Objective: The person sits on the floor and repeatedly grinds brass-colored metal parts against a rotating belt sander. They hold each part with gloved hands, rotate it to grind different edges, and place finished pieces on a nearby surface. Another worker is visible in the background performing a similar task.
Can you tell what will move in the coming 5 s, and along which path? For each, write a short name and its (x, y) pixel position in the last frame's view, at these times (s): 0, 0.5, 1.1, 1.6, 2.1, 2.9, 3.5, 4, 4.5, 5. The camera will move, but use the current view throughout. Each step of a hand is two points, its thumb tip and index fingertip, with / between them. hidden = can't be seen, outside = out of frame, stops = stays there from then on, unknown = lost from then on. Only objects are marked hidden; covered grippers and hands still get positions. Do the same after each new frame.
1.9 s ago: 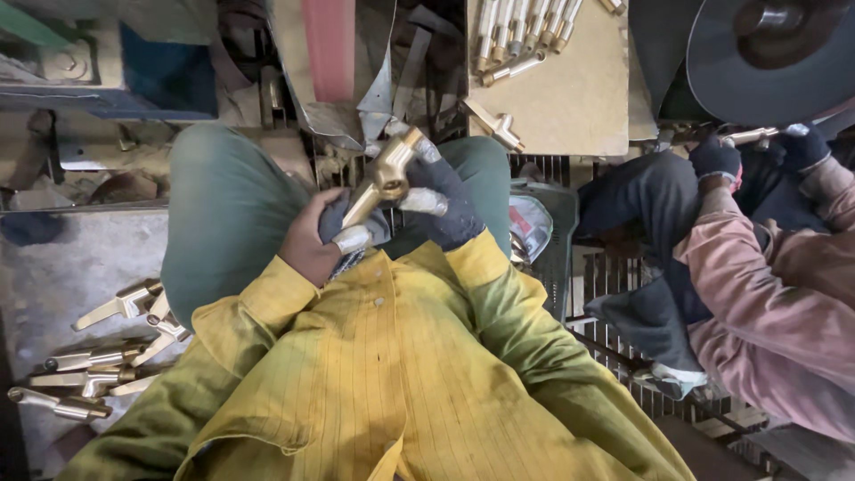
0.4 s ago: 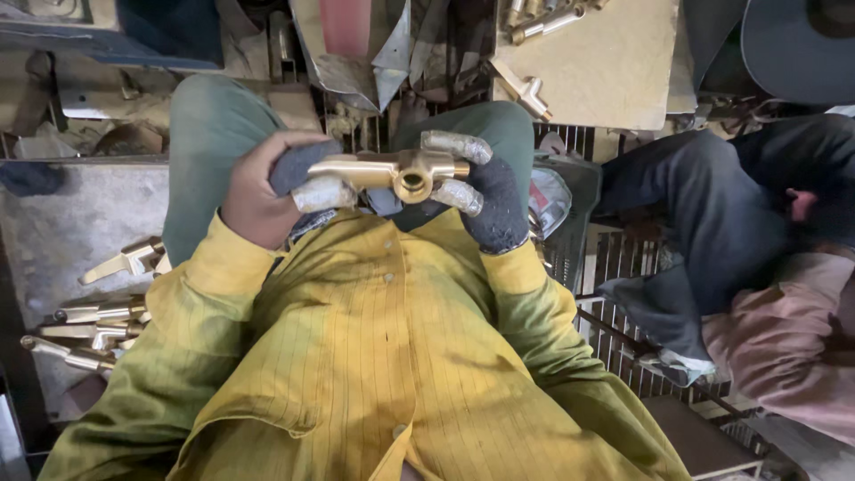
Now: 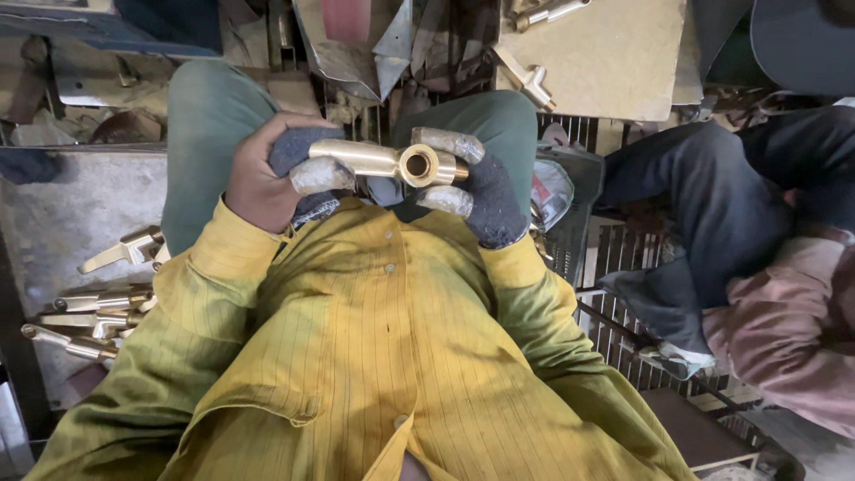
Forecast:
brass tap-shaped part: (390, 163) (391, 168) (394, 179) (395, 181) (393, 184) (396, 135) (401, 84) (401, 86) (403, 86) (411, 87)
left hand: (342, 176)/(330, 134) (341, 191)/(343, 134) (348, 194)/(352, 146) (356, 195)/(357, 143) (339, 186)/(356, 143) (322, 138)/(326, 109) (344, 95)/(346, 83) (351, 94)/(355, 88) (352, 94)/(356, 83) (361, 93)/(363, 84)
right hand: (421, 202)/(428, 142) (415, 204)/(425, 143) (455, 180)/(397, 154) (441, 176)/(388, 152) (430, 180)/(388, 148) (424, 178)/(436, 120) (429, 95)/(429, 65) stops

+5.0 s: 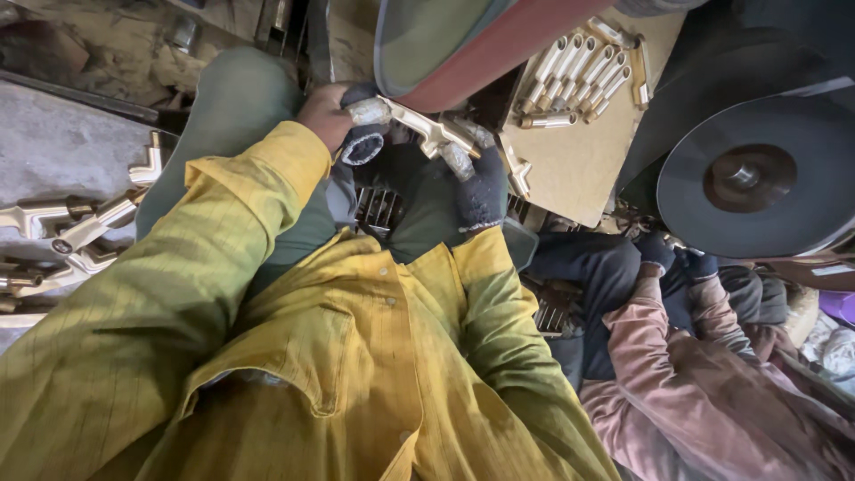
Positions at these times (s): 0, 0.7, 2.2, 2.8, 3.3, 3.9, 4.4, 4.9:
brass tap-shaped part: (427, 128) (425, 122) (417, 189) (443, 198) (460, 201) (476, 213) (458, 227) (485, 189)
left hand: (377, 111)/(380, 103) (374, 105)/(378, 98) (376, 132)/(405, 112) (396, 152)/(419, 118) (411, 161)/(434, 134) (435, 211)/(460, 178) (429, 260)/(472, 218) (397, 185)/(420, 134)
right hand: (446, 145)/(455, 122) (445, 140)/(452, 117) (413, 277)/(444, 204) (432, 265)/(485, 212) (470, 233)/(518, 215) (488, 223)/(542, 197) (454, 237)/(490, 192) (482, 237)/(502, 192)

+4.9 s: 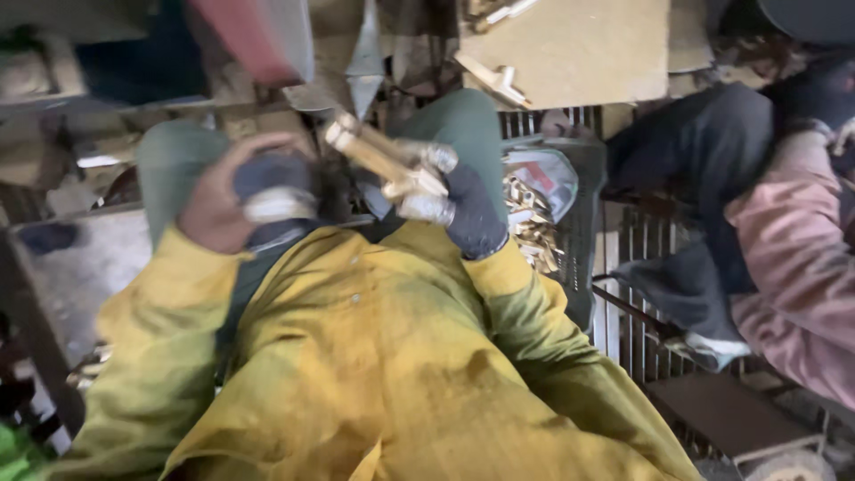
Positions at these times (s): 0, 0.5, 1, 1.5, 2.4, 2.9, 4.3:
brass tap-shaped part: (382, 156) (586, 49) (555, 54) stops
brass tap-shaped part: (123, 314) (123, 314) (123, 314) (123, 314) (123, 314) (151, 342) (161, 273)
left hand: (295, 204)/(288, 144) (209, 217)/(160, 189) (206, 213)/(162, 190) (185, 214)/(165, 188) (213, 232)/(171, 199) (191, 338)/(158, 328) (196, 267)/(192, 268)
right hand: (400, 206)/(401, 148) (571, 59)/(578, 57) (556, 91)/(581, 82) (471, 116)/(488, 98) (362, 206)/(355, 193) (367, 231)/(368, 218) (386, 212)/(390, 201)

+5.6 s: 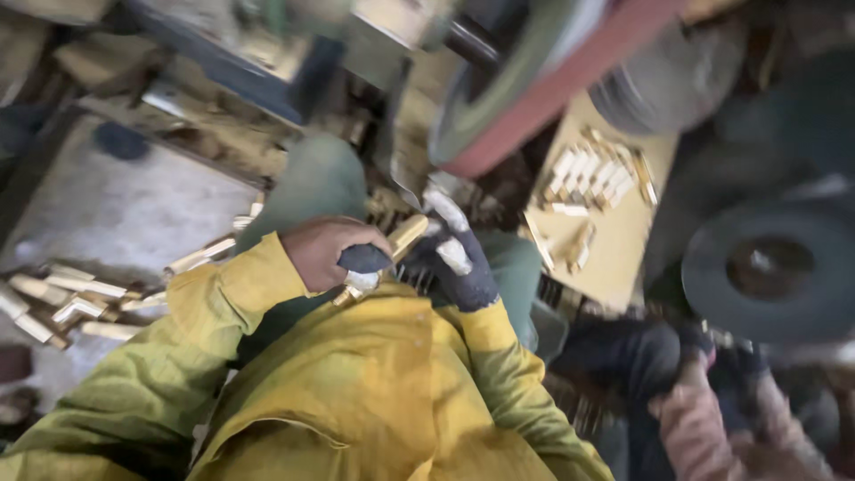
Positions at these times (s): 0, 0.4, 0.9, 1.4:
brass tap-shaped part: (381, 259) (441, 280) (471, 244) (462, 246)
left hand: (372, 280)/(387, 257) (408, 291)/(424, 260) (320, 234)/(332, 187) (400, 238)/(405, 216)
right hand: (437, 244)/(432, 207) (464, 264)/(450, 245) (505, 248)/(487, 238) (503, 264)/(494, 242)

